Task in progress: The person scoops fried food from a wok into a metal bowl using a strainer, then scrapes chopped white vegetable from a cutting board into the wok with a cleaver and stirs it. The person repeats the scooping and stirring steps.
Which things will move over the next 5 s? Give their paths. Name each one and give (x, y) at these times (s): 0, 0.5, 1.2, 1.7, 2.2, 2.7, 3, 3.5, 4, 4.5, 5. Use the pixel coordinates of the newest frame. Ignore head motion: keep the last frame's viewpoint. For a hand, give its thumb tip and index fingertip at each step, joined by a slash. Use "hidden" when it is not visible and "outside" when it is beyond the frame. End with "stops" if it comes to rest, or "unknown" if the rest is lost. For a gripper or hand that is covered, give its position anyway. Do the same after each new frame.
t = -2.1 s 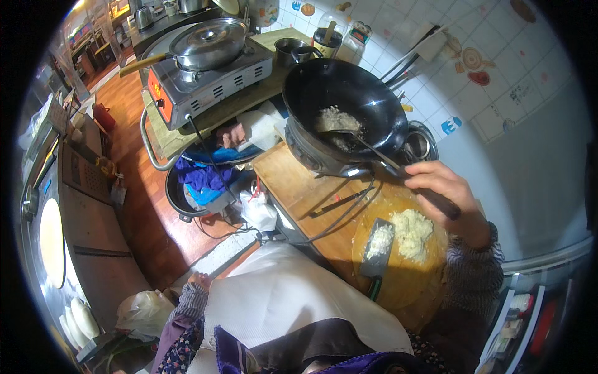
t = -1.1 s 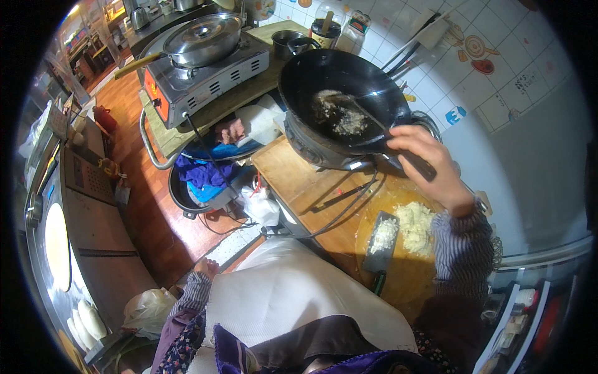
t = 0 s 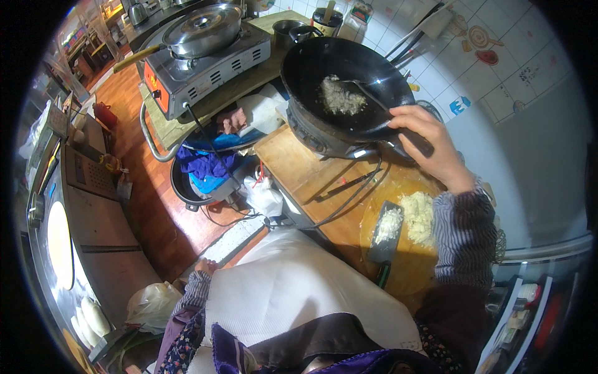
metal spatula with dark handle: (385, 109) (391, 120) (395, 133) (390, 133) (412, 132) (409, 135) (405, 141) (387, 112) (391, 143) (391, 120) (388, 125)
left hand: (205, 258)/(209, 260) (207, 254)/(211, 256) (204, 242)/(205, 244) (299, 158)/(299, 159) (315, 149)/(310, 155) (316, 145)/(308, 151) (275, 163)/(270, 171) (199, 279)/(196, 279) (209, 256)/(209, 256) (205, 263)/(205, 267) (208, 262)/(209, 265)
right hand: (404, 136)/(397, 125) (415, 152)/(408, 140) (421, 176)/(415, 166) (409, 178)/(411, 161) (432, 183)/(437, 171) (431, 188)/(434, 177) (431, 201)/(434, 189) (404, 143)/(402, 135) (425, 184)/(422, 176) (409, 149)/(407, 140) (414, 162)/(410, 152)

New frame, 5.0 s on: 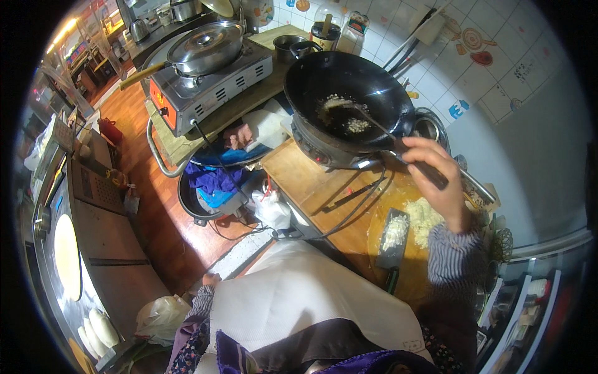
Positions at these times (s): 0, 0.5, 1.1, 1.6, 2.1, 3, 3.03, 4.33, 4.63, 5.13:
metal spatula with dark handle: (389, 135) (397, 128) (403, 127) (417, 107) (401, 112) stops
left hand: (217, 275)/(218, 279) (219, 275)/(218, 279) (221, 274)/(222, 277) (216, 279)/(216, 281) (213, 278)/(215, 282) (213, 278)/(216, 282) (213, 278)/(216, 282) (227, 255)/(225, 257) (228, 257)/(225, 259) (224, 271)/(222, 275)
right hand: (415, 168)/(411, 159) (433, 160)/(429, 151) (428, 158)/(424, 149) (459, 123)/(455, 121) (448, 121)/(438, 121) (444, 121)/(436, 119) (444, 121)/(436, 119) (402, 286)/(405, 282) (407, 282)/(408, 277) (453, 140)/(436, 135)

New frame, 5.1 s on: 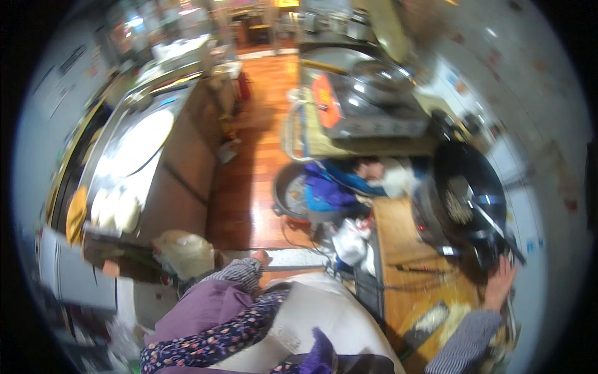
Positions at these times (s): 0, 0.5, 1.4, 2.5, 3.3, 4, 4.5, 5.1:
metal spatula with dark handle: (493, 227) (491, 217) (489, 234) (487, 237) (499, 208) (523, 212) (510, 210) (491, 200)
left hand: (270, 260)/(266, 261) (255, 276)/(249, 276) (262, 276)/(255, 275) (260, 272)/(255, 273) (252, 270)/(247, 270) (251, 269)/(247, 270) (248, 268)/(244, 270) (251, 264)/(247, 269)
right hand: (517, 268)/(507, 258) (523, 232)/(519, 228) (499, 245)/(499, 240) (497, 245)/(497, 240) (501, 217)/(502, 210) (538, 222)/(537, 217) (533, 223)/(532, 223) (521, 213)/(517, 212)

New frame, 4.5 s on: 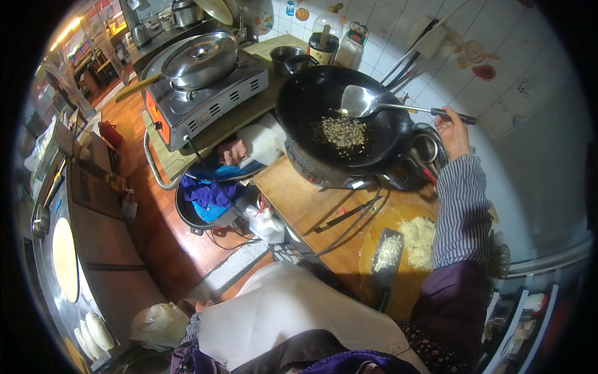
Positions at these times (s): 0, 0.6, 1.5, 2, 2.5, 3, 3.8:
metal spatula with dark handle: (407, 108) (379, 108) (378, 118) stops
cleaver with green and black handle: (385, 261) (385, 261) (385, 261) (380, 267) (383, 273) (383, 293) (395, 278)
left hand: (210, 300)/(208, 304) (207, 296)/(208, 302) (249, 258)/(249, 252) (319, 273)/(325, 266) (350, 263)/(359, 243) (377, 251)/(374, 224) (409, 251)/(405, 221)
right hand: (446, 107)/(444, 108) (425, 102)/(421, 103) (435, 178)/(431, 173) (371, 308)/(393, 295) (376, 312)/(391, 300) (364, 330)/(381, 319) (371, 318)/(390, 301)

